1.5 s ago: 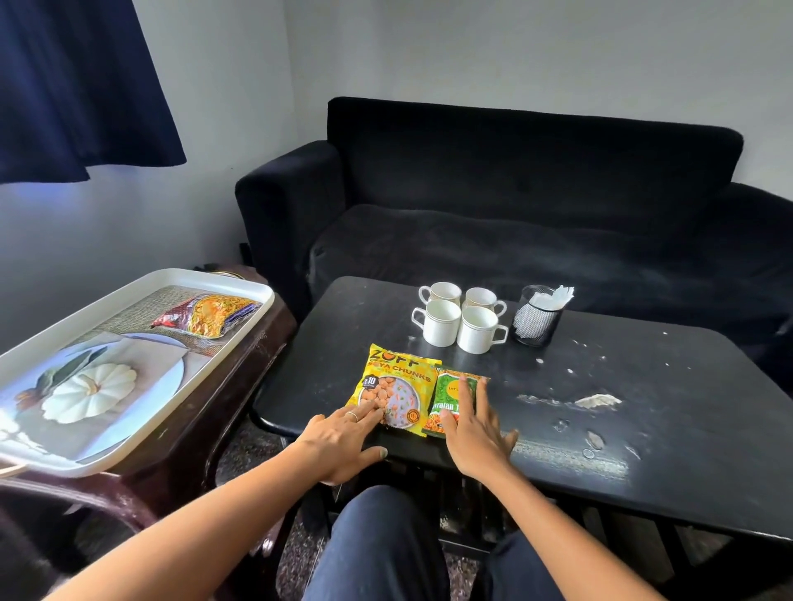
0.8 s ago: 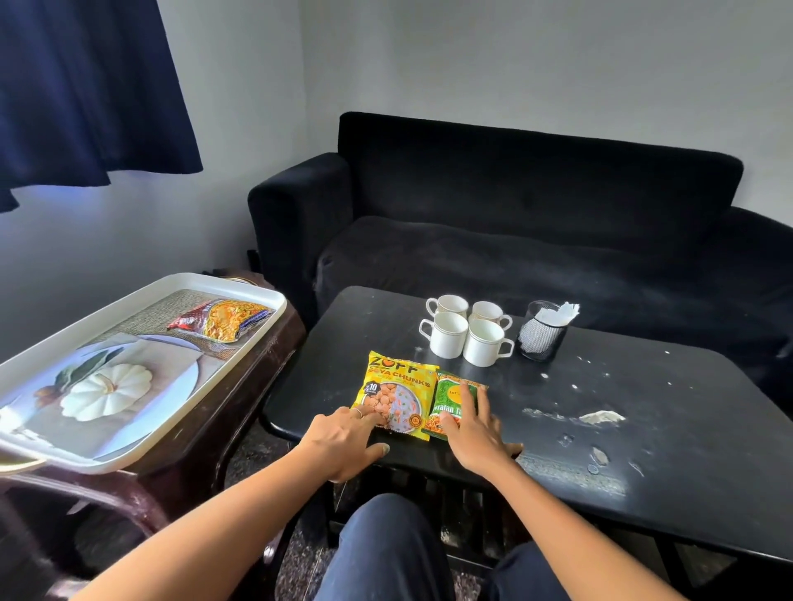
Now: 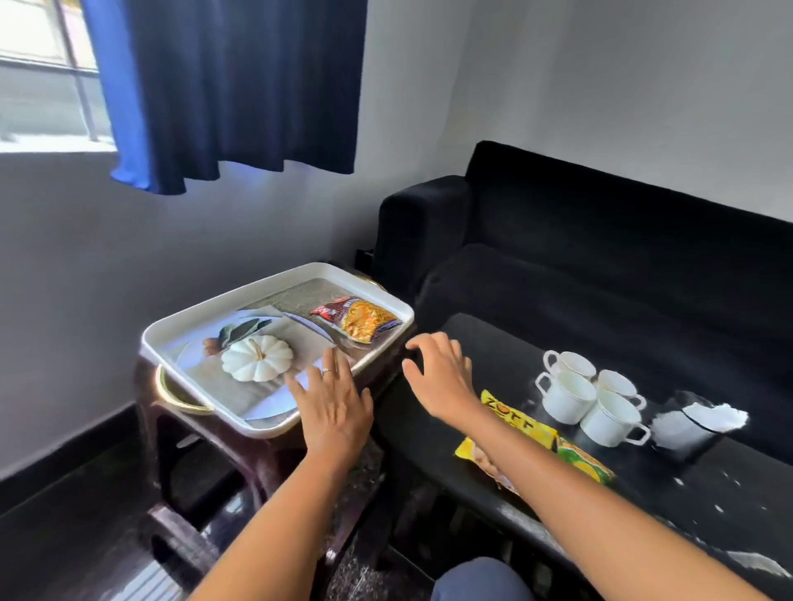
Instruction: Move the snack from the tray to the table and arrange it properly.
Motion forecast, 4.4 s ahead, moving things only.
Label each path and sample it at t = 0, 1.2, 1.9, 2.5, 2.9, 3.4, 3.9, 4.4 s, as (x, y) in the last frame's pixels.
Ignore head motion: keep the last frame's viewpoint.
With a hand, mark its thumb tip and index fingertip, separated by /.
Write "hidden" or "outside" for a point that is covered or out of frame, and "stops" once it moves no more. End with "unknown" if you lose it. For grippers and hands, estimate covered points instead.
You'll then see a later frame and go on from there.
maroon and orange Mixture snack packet: (356, 318) (346, 312) (492, 344) (570, 441) (560, 475) (571, 482) (590, 514) (647, 532)
left hand: (369, 382)/(342, 351) (359, 382)/(338, 368) (481, 352)/(494, 385) (568, 437)/(584, 465) (560, 470)/(566, 482) (589, 487)/(587, 483) (607, 489)/(594, 492) (581, 490)/(563, 475)
right hand: (407, 356)/(407, 343) (371, 315)/(368, 314) (534, 364)/(525, 367) (610, 474)/(611, 463) (569, 510)/(577, 489) (563, 515)/(605, 500) (610, 511)/(601, 499) (661, 527)/(665, 534)

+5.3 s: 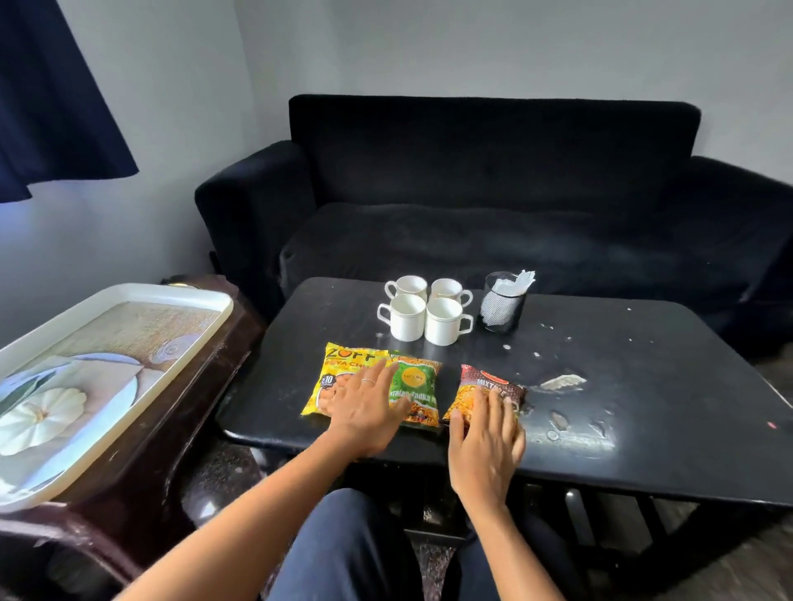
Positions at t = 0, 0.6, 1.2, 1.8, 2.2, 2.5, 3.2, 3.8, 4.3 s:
left hand: (409, 392)/(395, 357) (442, 402)/(432, 377) (446, 404)/(440, 372) (400, 389)/(391, 362) (399, 386)/(389, 363) (400, 386)/(391, 367) (417, 387)/(408, 365) stops
right hand: (456, 412)/(479, 389) (463, 404)/(479, 393) (469, 404)/(483, 388) (427, 396)/(435, 374) (426, 400)/(433, 376) (427, 400)/(431, 373) (476, 325)/(511, 303) (479, 316)/(523, 302) (490, 324)/(521, 306)

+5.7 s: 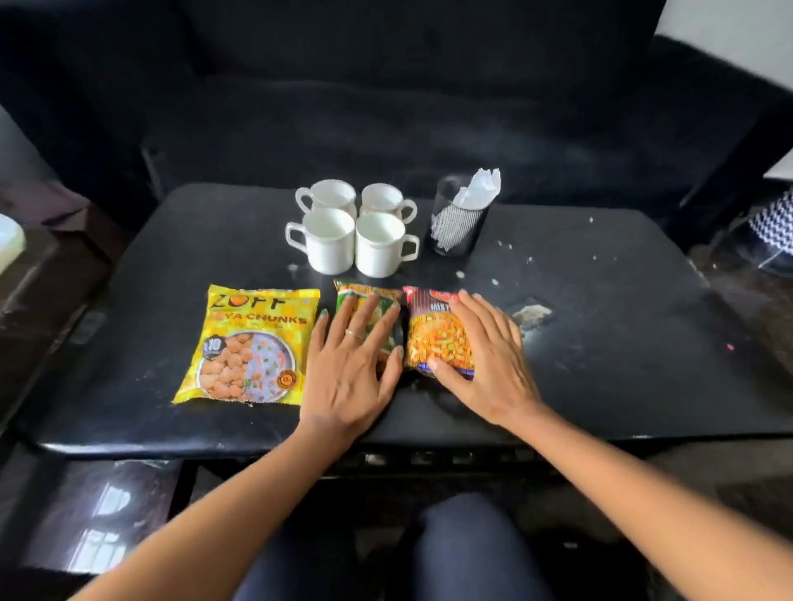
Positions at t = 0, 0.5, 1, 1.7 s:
green snack packet: (368, 327) (373, 311) (371, 312) (370, 320)
left hand: (398, 350)/(393, 310) (408, 359)/(395, 305) stops

